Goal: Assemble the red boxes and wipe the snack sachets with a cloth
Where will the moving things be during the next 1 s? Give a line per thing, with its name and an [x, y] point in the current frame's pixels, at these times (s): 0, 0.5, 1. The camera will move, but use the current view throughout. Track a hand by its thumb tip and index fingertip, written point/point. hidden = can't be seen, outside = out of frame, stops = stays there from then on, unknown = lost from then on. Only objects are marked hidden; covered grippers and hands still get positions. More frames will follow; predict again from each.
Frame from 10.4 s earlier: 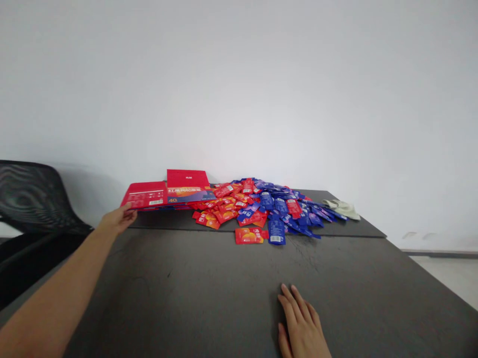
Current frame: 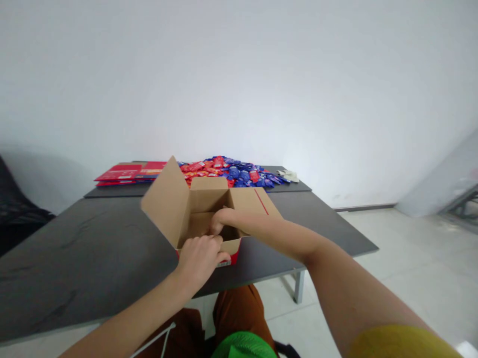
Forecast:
red cardboard box: [208, 219] [191, 216] [100, 214]
left hand: [227, 255]/[216, 251] [187, 256]/[180, 249] [95, 245]/[86, 252]

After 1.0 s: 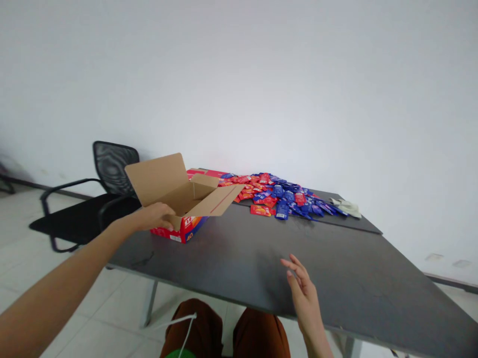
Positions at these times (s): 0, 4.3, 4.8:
red cardboard box: [209, 174] [260, 133] [284, 163]
right hand: [288, 271]/[283, 263] [265, 142]/[269, 139] unknown

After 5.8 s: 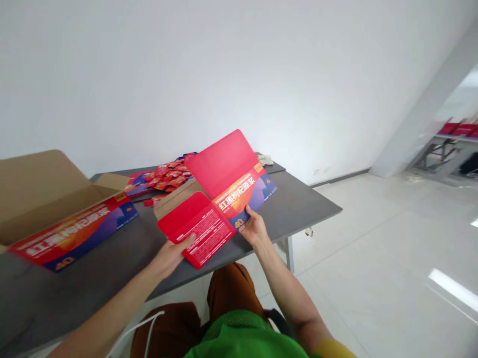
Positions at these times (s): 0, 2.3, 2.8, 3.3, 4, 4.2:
red cardboard box: [217, 201] [207, 205] [203, 203] [202, 205] [206, 211] [206, 207]
left hand: [193, 238]/[193, 227] [168, 209]/[168, 201] [183, 218]/[173, 194] [165, 222]/[179, 214] [173, 244]/[185, 235] [187, 236]/[202, 210]
right hand: [246, 206]/[244, 203] [247, 181]/[252, 174] unknown

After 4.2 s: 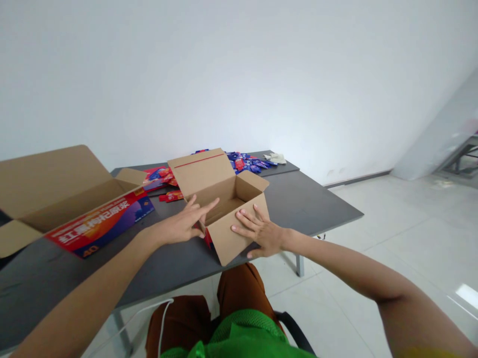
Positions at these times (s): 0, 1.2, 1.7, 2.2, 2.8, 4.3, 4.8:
red cardboard box: [84, 207] [84, 207] [84, 207] [84, 207] [84, 207] hidden [30, 161]
red cardboard box: [224, 204] [213, 206] [218, 206] [223, 211] [228, 208] [149, 259] [87, 237]
left hand: [205, 232]/[220, 207] [213, 241]/[231, 224] [220, 242]/[238, 225] [214, 246]/[234, 230] [129, 252]/[136, 230] unknown

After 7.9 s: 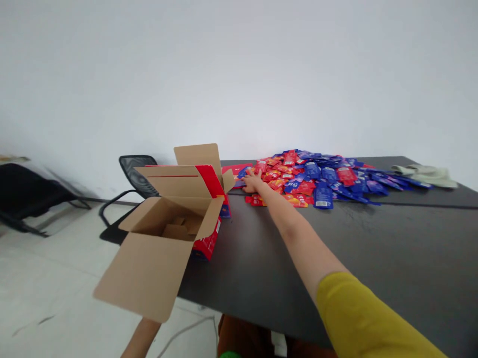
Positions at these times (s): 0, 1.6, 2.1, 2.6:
red cardboard box: [238, 175] [271, 184] [271, 188] [355, 228]
right hand: [245, 188]/[242, 179] [308, 157]/[309, 166] [301, 187]/[307, 191] [431, 266]/[453, 290]

